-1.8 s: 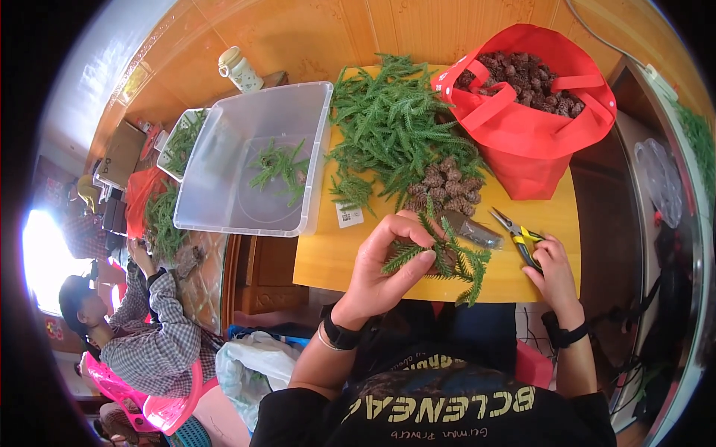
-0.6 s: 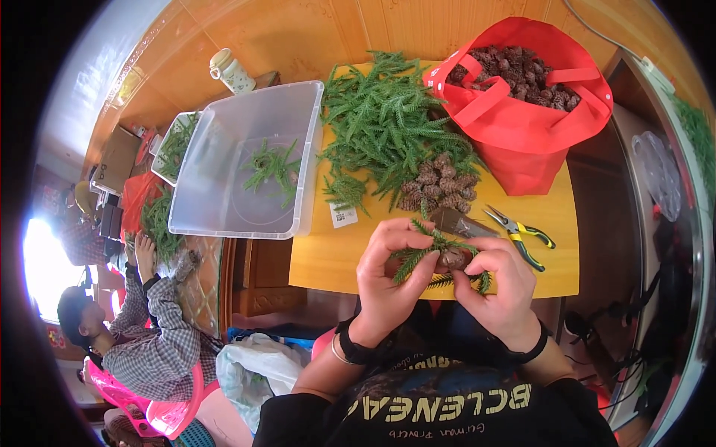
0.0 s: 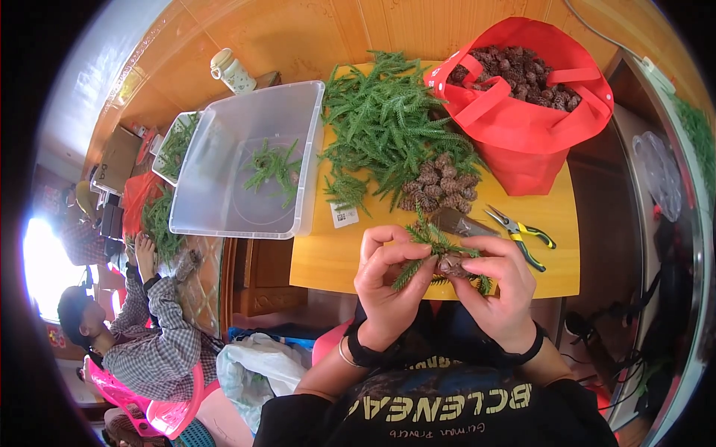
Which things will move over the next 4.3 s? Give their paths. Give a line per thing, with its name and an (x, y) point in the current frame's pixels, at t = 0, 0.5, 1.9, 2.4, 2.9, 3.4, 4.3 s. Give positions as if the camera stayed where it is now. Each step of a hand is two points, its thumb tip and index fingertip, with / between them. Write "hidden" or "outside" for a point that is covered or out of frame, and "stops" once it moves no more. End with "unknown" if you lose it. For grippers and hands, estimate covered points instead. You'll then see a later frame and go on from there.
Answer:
green artificial pine sprig: (436, 249) (437, 256) (437, 262) (438, 267) (434, 267) (438, 270) (437, 281)
small brown pine cone: (451, 265) (450, 270) (441, 277) (444, 283) (444, 283) (444, 280) (430, 296)
left hand: (431, 260)/(423, 247) (431, 265)/(427, 254) (423, 267)/(418, 265) (426, 273)/(422, 269) (426, 272)/(421, 269) (430, 275)/(429, 266) (427, 295)/(414, 276)
right hand: (453, 275)/(470, 261) (449, 279)/(468, 267) (448, 283)/(464, 278) (450, 290)/(466, 284) (449, 302)/(463, 278) (447, 295)/(464, 259) (458, 266)/(447, 241)

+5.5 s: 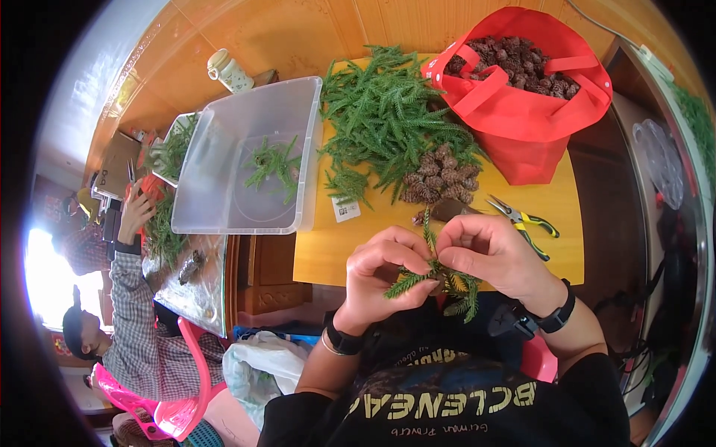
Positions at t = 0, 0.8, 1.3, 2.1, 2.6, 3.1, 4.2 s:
green artificial pine sprig: (436, 272) (441, 255) (449, 267) (448, 254) (446, 251) (445, 257) (431, 236)
small brown pine cone: (434, 286) (444, 260) (443, 268) (439, 260) (441, 258) (441, 261) (436, 241)
left hand: (435, 285)/(423, 270) (439, 274)/(429, 254) (444, 283)/(432, 253) (438, 273)/(431, 246) (445, 273)/(432, 240) (448, 277)/(434, 244) (445, 260)/(419, 231)
right hand: (441, 256)/(438, 251) (447, 244)/(444, 245) (453, 248)/(449, 245) (453, 240)/(451, 238) (470, 245)/(470, 229) (462, 255)/(450, 233) (453, 266)/(473, 243)

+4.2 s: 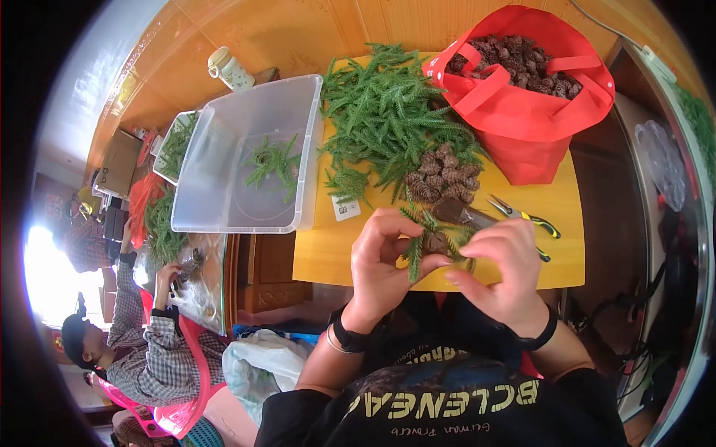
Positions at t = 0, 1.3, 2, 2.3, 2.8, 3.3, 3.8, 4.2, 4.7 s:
green artificial pine sprig: (431, 237) (452, 261) (444, 234) (434, 233) (436, 267) (444, 271) (452, 264) (451, 260) (434, 245)
small brown pine cone: (435, 242) hidden (485, 251) (493, 241) (453, 238) (455, 227) (474, 199) (453, 197) (501, 194)
left hand: (445, 261)/(418, 232) (422, 255)/(432, 239) (421, 244)/(423, 227) (429, 240)/(417, 221) (455, 263)/(435, 246) (460, 271)/(446, 252) (455, 265)/(440, 253) (451, 269)/(442, 268) (431, 248)/(420, 245)
right hand: (452, 268)/(473, 245) (480, 256)/(468, 235) (494, 261)/(480, 226) (502, 245)/(482, 222) (463, 246)/(452, 220) (463, 234)/(453, 200) (480, 206)/(472, 182) (463, 201)/(448, 182) (507, 201)/(493, 178)

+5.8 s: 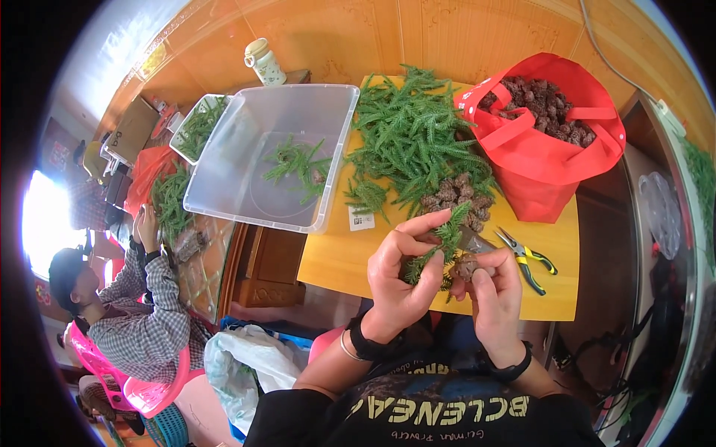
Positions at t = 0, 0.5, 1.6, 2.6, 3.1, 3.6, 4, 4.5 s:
green artificial pine sprig: (441, 246) (450, 246) (465, 246) (437, 227) (461, 249) (465, 249) (458, 245) (465, 251)
small brown pine cone: (469, 268) (462, 262) (476, 264) (508, 269) (496, 265) (509, 267) (479, 288) (473, 275)
left hand: (436, 254)/(427, 254) (446, 259)/(437, 260) (461, 259)/(452, 258) (436, 235)/(436, 220) (457, 262)/(454, 248) (458, 261)/(450, 257) (442, 252)/(438, 251) (459, 261)/(447, 261)
right hand: (473, 270)/(473, 265) (470, 267)/(471, 249) (464, 274)/(482, 254) (507, 277)/(508, 240) (493, 279)/(492, 250) (506, 277)/(501, 243) (474, 302)/(475, 273) (464, 290)/(478, 261)

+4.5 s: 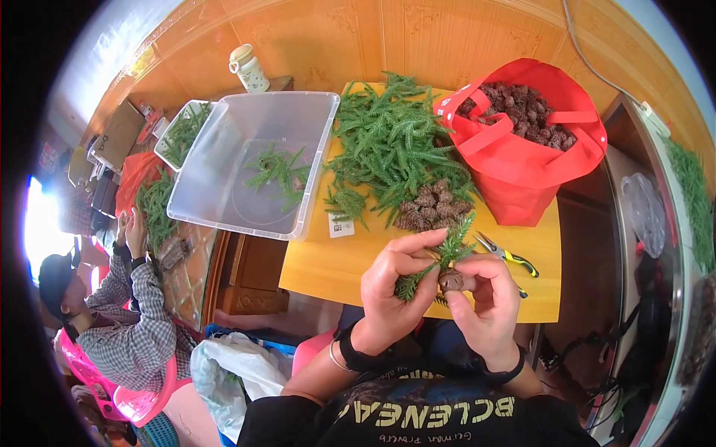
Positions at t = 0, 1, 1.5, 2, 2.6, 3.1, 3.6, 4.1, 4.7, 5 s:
green artificial pine sprig: (442, 257) (449, 258) (450, 256) (442, 245) (440, 283) (446, 277) (437, 265) (436, 267) (447, 263) (443, 265)
small brown pine cone: (451, 280) (454, 279) (456, 271) (453, 265) (466, 278) (490, 282) (468, 275) (473, 273) (495, 284) (463, 306)
left hand: (436, 267)/(424, 267) (439, 269)/(439, 265) (448, 298)/(441, 268) (446, 280)/(433, 253) (444, 281)/(413, 207) (428, 271)/(442, 253) (431, 289)/(425, 277) (434, 274)/(425, 265) stops
right hand: (443, 295)/(455, 267) (452, 287)/(473, 263) (450, 281)/(469, 258) (444, 279)/(464, 249) (465, 292)/(455, 256) (488, 296)/(487, 267) (464, 285)/(463, 263) (467, 284)/(465, 259) (482, 288)/(494, 263) (448, 307)/(463, 286)

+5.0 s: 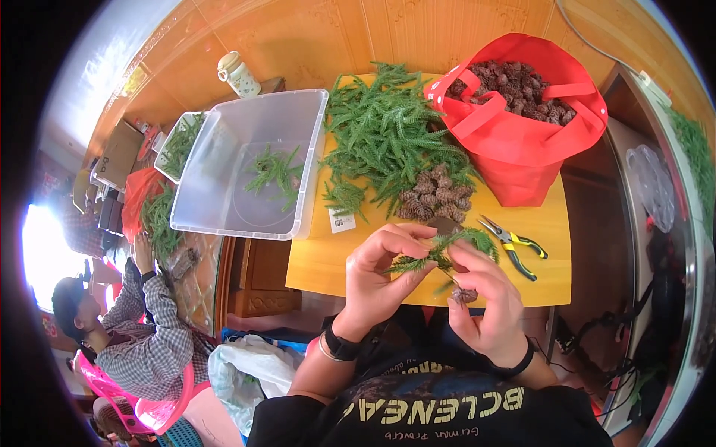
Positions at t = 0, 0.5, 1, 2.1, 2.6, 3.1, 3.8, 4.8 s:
green artificial pine sprig: (442, 253) (443, 264) (442, 259) (445, 256) (444, 253) (444, 252) (439, 243) (427, 237)
small brown pine cone: (464, 294) (469, 292) (464, 277) (454, 266) (449, 269) (461, 262) (439, 262) (437, 260)
left hand: (430, 265)/(421, 252) (437, 275)/(425, 266) (419, 264)/(415, 264) (426, 274)/(424, 279) (427, 273)/(425, 278) (428, 285)/(432, 283) (433, 288)/(440, 291) (430, 297)/(448, 292)
right hand: (449, 295)/(462, 274) (454, 308)/(461, 278) (468, 281)/(468, 260) (456, 271)/(462, 255) (457, 272)/(460, 263) (458, 275)/(447, 267) (453, 275)/(449, 263) (456, 279)/(444, 272)

